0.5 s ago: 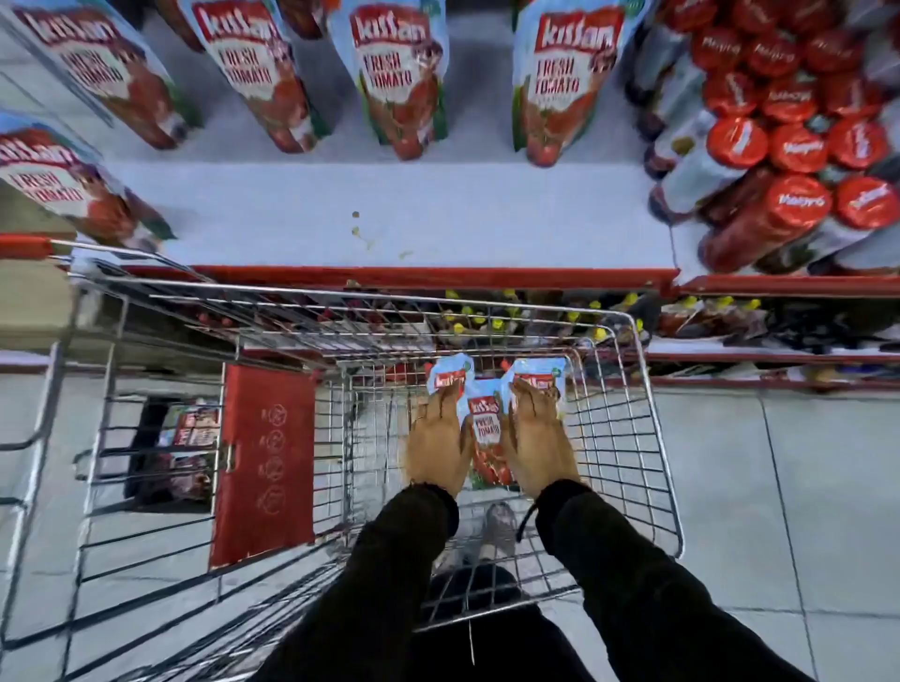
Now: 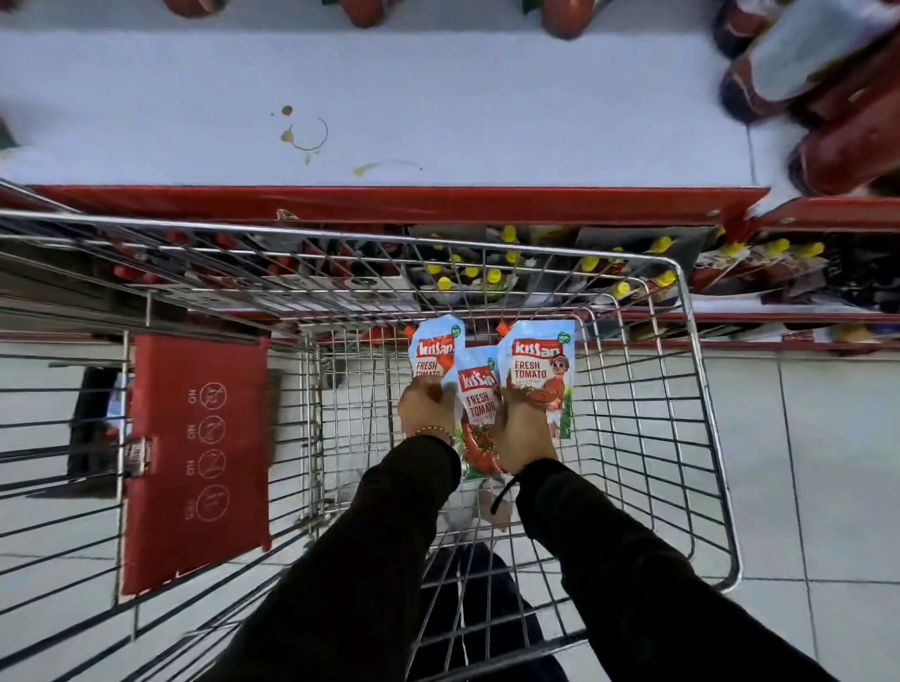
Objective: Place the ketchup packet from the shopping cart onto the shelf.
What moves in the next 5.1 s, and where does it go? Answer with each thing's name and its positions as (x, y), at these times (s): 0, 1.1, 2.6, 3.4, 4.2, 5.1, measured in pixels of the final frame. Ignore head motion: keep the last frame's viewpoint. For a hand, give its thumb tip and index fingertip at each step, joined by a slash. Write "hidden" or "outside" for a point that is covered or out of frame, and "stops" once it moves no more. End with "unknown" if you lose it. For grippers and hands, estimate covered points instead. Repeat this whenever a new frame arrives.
Kissan tomato ketchup pouch: (480, 409) (459, 428) (110, 85) (113, 101) stops
Kissan tomato ketchup pouch: (435, 363) (435, 363) (435, 363) (435, 363) (438, 377) (440, 393)
left hand: (450, 384)/(440, 388) (412, 413)/(414, 414) outside (317, 337)/(320, 325) (407, 370)/(407, 366) (398, 387)/(400, 383)
right hand: (497, 410)/(496, 402) (504, 418)/(504, 417) (86, 19)/(113, 12) (401, 343)/(401, 322) (457, 372)/(462, 376) (470, 386)/(469, 391)

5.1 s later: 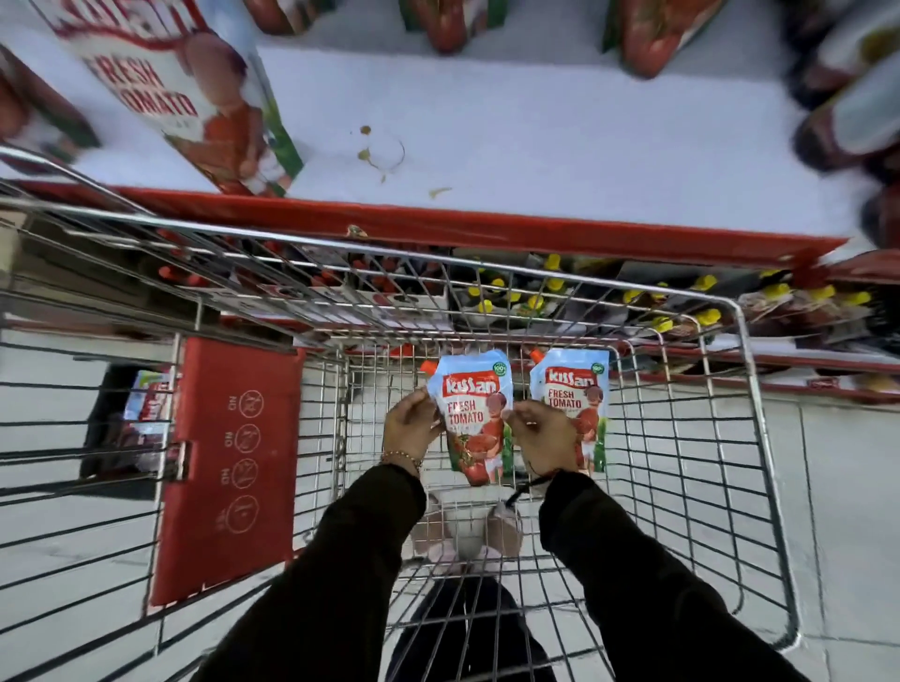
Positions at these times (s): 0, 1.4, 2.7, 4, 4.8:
Kissan tomato ketchup pouch: (472, 416) (451, 99) (433, 105) stops
Kissan tomato ketchup pouch: (572, 406) (572, 406) (572, 406) (579, 414) (793, 88)
left hand: (432, 408)/(435, 403) (336, 50)/(349, 46) (521, 406)/(518, 391) (527, 412)/(519, 406) (666, 90)/(668, 79)
right hand: (508, 412)/(505, 417) (533, 96)/(548, 90) (617, 410)/(616, 404) (633, 417)/(622, 402) outside

